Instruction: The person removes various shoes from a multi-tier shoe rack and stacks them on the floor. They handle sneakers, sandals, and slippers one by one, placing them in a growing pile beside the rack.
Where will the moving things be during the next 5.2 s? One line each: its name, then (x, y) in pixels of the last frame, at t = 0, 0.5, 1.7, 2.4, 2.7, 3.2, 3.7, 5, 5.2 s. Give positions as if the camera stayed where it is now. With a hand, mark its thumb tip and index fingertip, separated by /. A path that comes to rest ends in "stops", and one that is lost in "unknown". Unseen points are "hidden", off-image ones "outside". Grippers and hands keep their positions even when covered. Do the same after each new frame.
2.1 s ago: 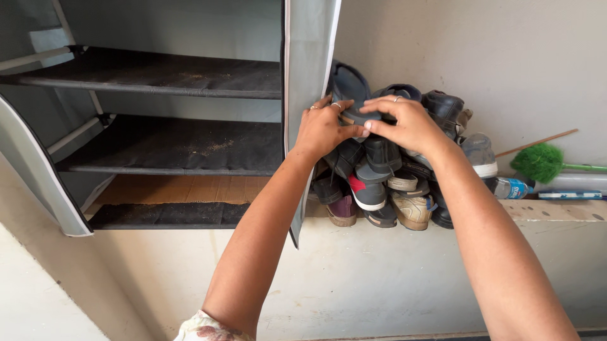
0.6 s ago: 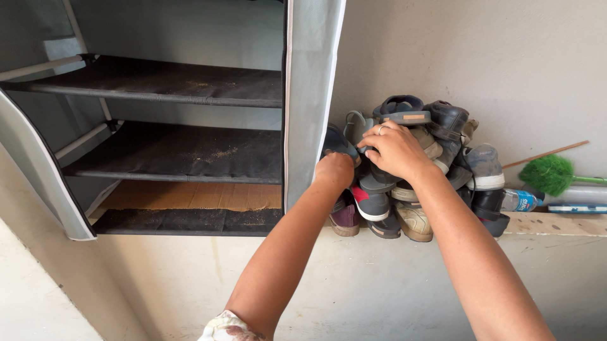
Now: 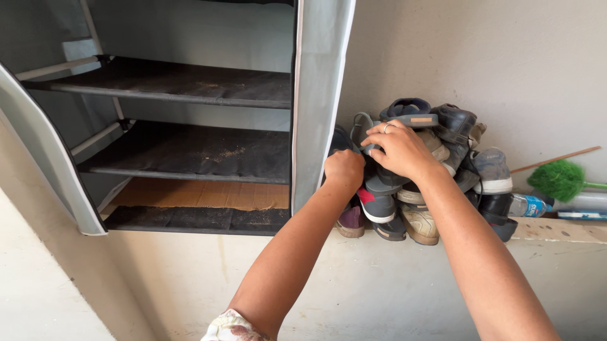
dark blue slipper: (342, 143) (344, 159) stops
left hand: (356, 167)/(354, 167) (348, 110)/(346, 110) outside outside outside outside outside outside outside
right hand: (371, 153)/(366, 145) (368, 110)/(361, 99) outside outside outside outside outside outside outside

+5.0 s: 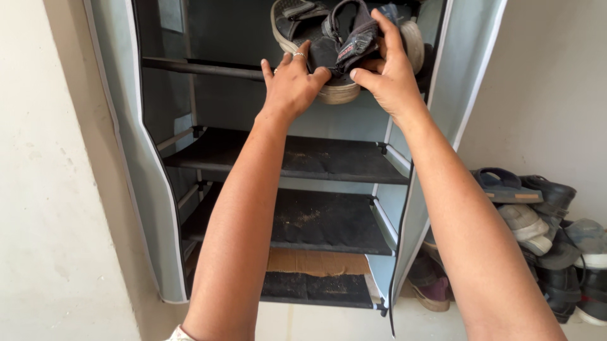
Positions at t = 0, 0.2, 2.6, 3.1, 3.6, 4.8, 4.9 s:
black strap sandal with white sole: (327, 47) (328, 51) outside outside (581, 168) (557, 174) (555, 175)
right hand: (354, 74)/(377, 11) (356, 80)/(379, 14) outside outside outside (591, 175)/(596, 157) (590, 177)/(596, 159)

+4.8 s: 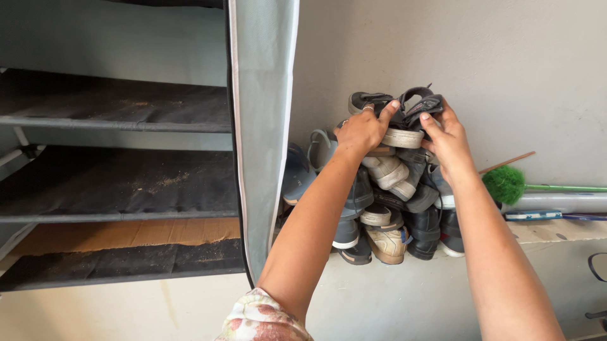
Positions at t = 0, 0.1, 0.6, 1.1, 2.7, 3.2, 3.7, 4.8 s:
blue strap sandal with white sole: hidden hidden hidden hidden outside outside outside (428, 49)
left hand: (395, 103)/(370, 107) (395, 104)/(369, 107) (395, 109)/(368, 116) (395, 92)/(364, 92) outside outside outside (361, 46)/outside
right hand: (424, 115)/(434, 96) (423, 116)/(434, 97) (423, 121)/(443, 105) (439, 109)/(462, 91) outside outside outside (501, 25)/(483, 35)

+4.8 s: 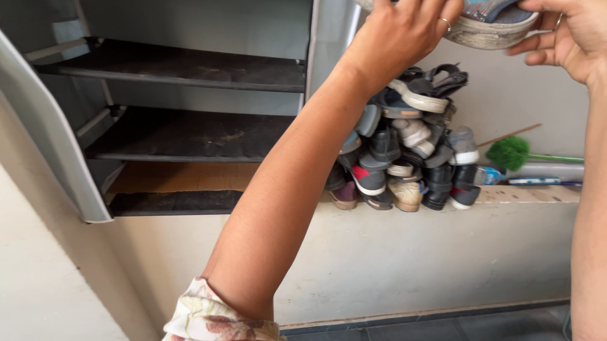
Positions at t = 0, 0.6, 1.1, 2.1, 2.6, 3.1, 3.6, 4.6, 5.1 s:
black strap sandal with white sole: (427, 88) (427, 88) (427, 88) (427, 88) (427, 88) (426, 80) (426, 82) (445, 90) (445, 90)
blue strap sandal with white sole: (474, 21) (460, 53) (408, 64) (375, 85) (371, 99) (367, 107) (363, 103) (355, 115) (355, 115)
left hand: (428, 18)/outside (423, 71)/(443, 45) (428, 100)/(425, 57) (378, 105)/(386, 74) (358, 114)/(364, 89) (362, 129)/(368, 87) (369, 118)/(376, 84) outside outside
right hand: (529, 4)/(515, 11) (510, 49)/(506, 55) (442, 64)/(436, 72) (392, 90)/(384, 98) (394, 108)/(392, 104) (417, 106)/(417, 91) (415, 113)/(424, 92) outside outside

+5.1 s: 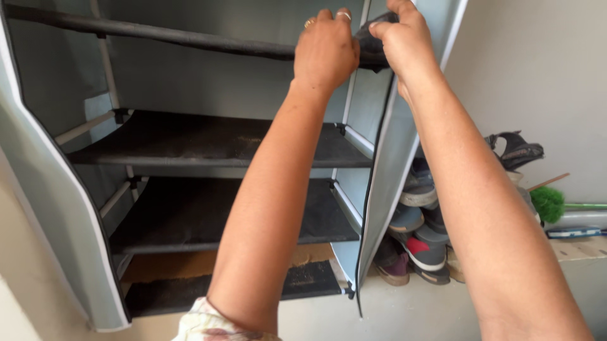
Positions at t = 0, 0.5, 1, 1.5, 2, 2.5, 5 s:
dark gray shoe: (374, 38) (369, 34) (368, 28) (357, 24) (356, 24) (362, 21) outside
left hand: (349, 40)/(342, 20) (348, 48)/(334, 37) (352, 49)/(335, 36) (349, 41)/(334, 30) (350, 40)/(336, 6) (345, 41)/(338, 4) outside/(597, 58)
right hand: (376, 29)/(391, 4) (375, 51)/(412, 13) (365, 28)/(391, 30) (358, 6)/(371, 10) (356, 22)/outside (352, 50)/outside (604, 102)/outside

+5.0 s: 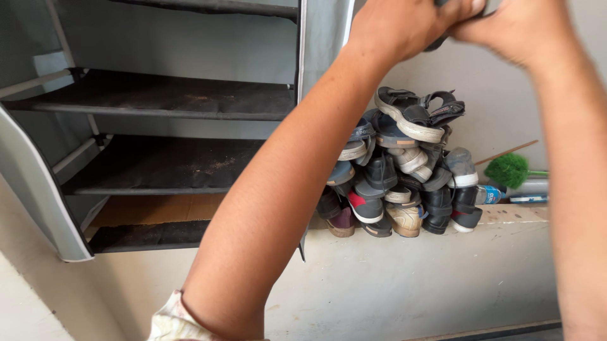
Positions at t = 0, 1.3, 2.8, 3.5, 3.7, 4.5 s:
black strap sandal with white sole: (417, 113) (417, 113) (418, 106) (421, 107) (418, 108) (431, 132)
dark gray shoe: (451, 21) (381, 88) (378, 104) (379, 104) (379, 107) (381, 120)
left hand: (476, 11)/outside (391, 109)/(361, 78) (397, 119)/(363, 83) (399, 118)/(361, 78) (399, 118)/(364, 76) (387, 88)/(362, 35)
right hand: (451, 40)/(471, 12) (386, 119)/(385, 74) (395, 142)/(407, 108) (398, 142)/(407, 110) (402, 140)/(410, 108) (390, 110)/(402, 74)

